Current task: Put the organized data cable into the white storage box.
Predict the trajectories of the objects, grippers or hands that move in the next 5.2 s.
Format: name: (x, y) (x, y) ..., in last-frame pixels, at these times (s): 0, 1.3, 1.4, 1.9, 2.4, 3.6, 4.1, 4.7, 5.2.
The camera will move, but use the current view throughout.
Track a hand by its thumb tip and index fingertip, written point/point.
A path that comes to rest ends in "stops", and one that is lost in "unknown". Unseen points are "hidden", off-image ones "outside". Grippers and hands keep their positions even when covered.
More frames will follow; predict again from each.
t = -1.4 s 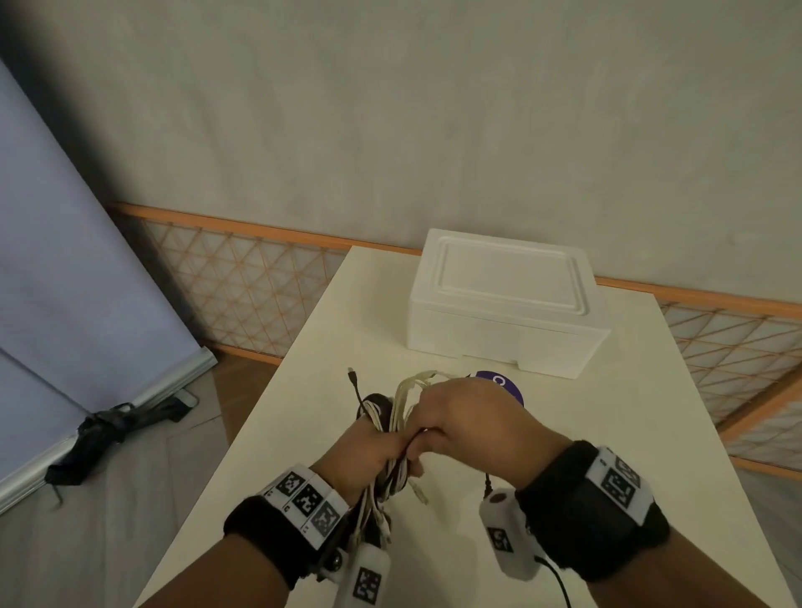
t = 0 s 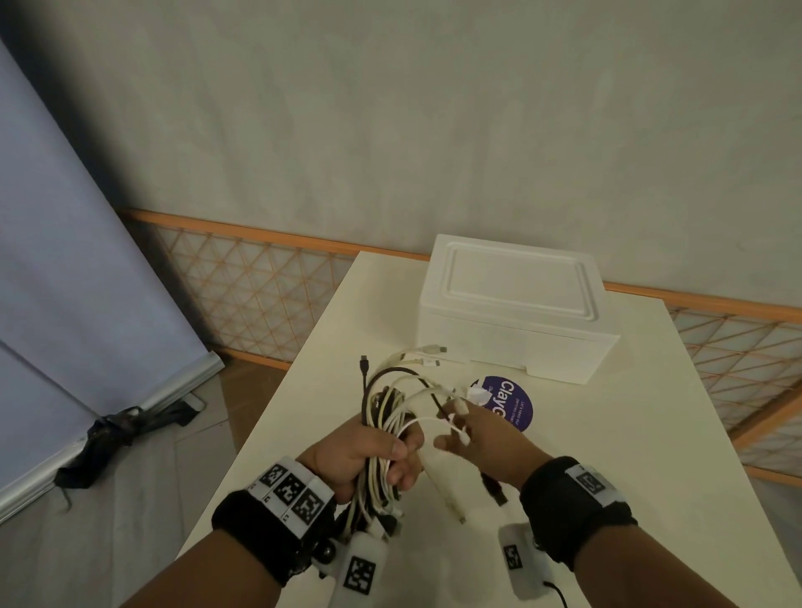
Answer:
bundle of black and white data cables: (388, 432) (384, 435) (376, 428) (366, 428) (374, 438) (406, 424) (421, 429) (430, 457) (424, 436)
left hand: (413, 455)/(414, 451) (403, 428)/(411, 420) (389, 405)/(402, 395) (393, 399)/(383, 395) (411, 407)/(397, 420) (429, 472)/(434, 442) (415, 488)/(431, 469) (445, 506)/(456, 479) (435, 465)/(436, 431)
right hand: (430, 439)/(436, 420) (427, 441)/(424, 422) (438, 452)/(428, 440) (439, 494)/(401, 495) (398, 449)/(361, 443) (401, 380)/(466, 391) (430, 483)/(401, 399) (428, 490)/(418, 425) (420, 457)/(422, 416)

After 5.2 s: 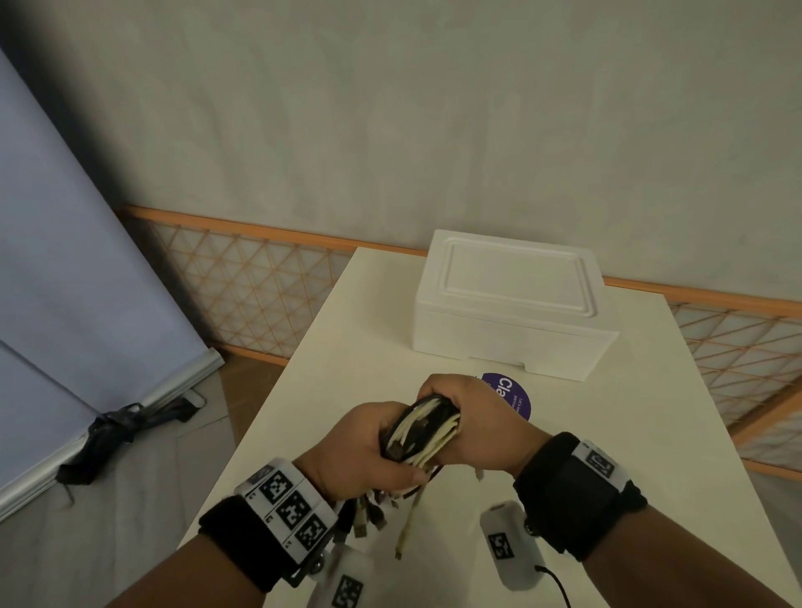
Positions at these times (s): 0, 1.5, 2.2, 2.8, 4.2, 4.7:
bundle of black and white data cables: (417, 436) (400, 409) (375, 423) (369, 398) stops
left hand: (428, 467)/(430, 432) (396, 401)/(409, 381) (374, 416)/(369, 414) (368, 392)/(363, 404) (368, 404)/(389, 381) (365, 395)/(373, 393)
right hand: (414, 458)/(416, 416) (400, 410)/(395, 380) (383, 373)/(388, 376) (388, 453)/(384, 446) (365, 397)/(355, 349) (359, 372)/(380, 375)

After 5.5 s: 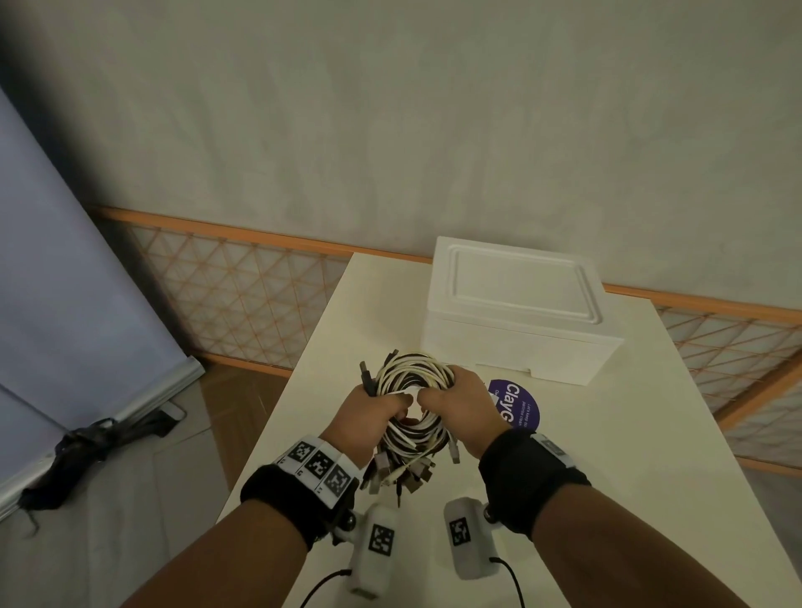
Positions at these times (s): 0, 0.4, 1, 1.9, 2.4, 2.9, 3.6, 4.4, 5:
bundle of black and white data cables: (412, 411) (407, 409) (411, 399) (409, 411) (419, 405) (416, 409) (408, 391) (405, 404) (401, 435)
left hand: (411, 401)/(405, 407) (408, 371)/(408, 392) (408, 397)/(416, 398) (410, 411)/(415, 397) (418, 401)/(409, 397) (409, 405)/(414, 404) (414, 396)/(418, 393) (399, 397)/(407, 379) (388, 434)/(397, 431)
right hand: (414, 395)/(412, 390) (405, 405)/(420, 373) (414, 388)/(408, 387) (409, 403)/(406, 377) (427, 373)/(434, 371) (414, 398)/(429, 358) (403, 407)/(414, 415) (404, 390)/(405, 332) (442, 361)/(440, 363)

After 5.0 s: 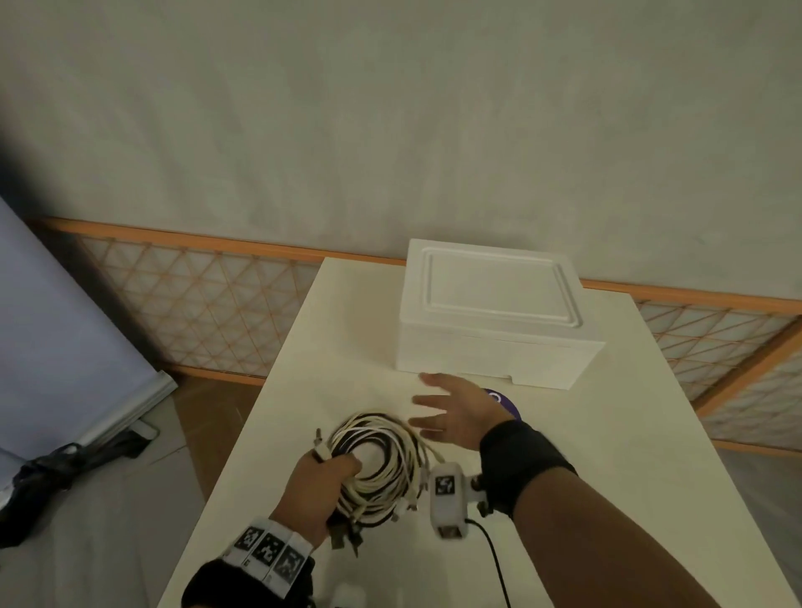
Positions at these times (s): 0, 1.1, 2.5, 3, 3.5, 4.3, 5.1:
bundle of black and white data cables: (373, 466) (372, 476) (449, 344) (448, 370) (453, 409) (455, 402) (455, 410)
left hand: (359, 466)/(369, 462) (357, 471)/(366, 457) (451, 345)/(430, 364) (454, 423)/(415, 368) (453, 435)/(412, 370) stops
right hand: (416, 382)/(415, 382) (484, 473)/(482, 485) (449, 326)/(457, 314) (441, 354)/(443, 339) (437, 391)/(445, 382) (426, 365)/(418, 361) (438, 424)/(416, 364)

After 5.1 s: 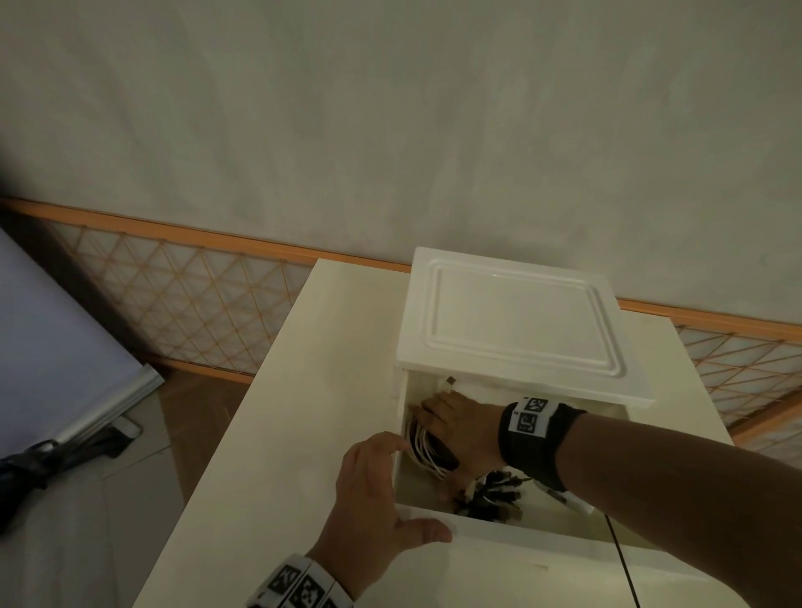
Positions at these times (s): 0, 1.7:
bundle of black and white data cables: (459, 466) (469, 384)
white storage box drawer: (539, 537) (509, 419)
left hand: (458, 547)/(413, 445) (427, 445)/(426, 425)
right hand: (438, 490)/(414, 406) (627, 421)/(578, 429)

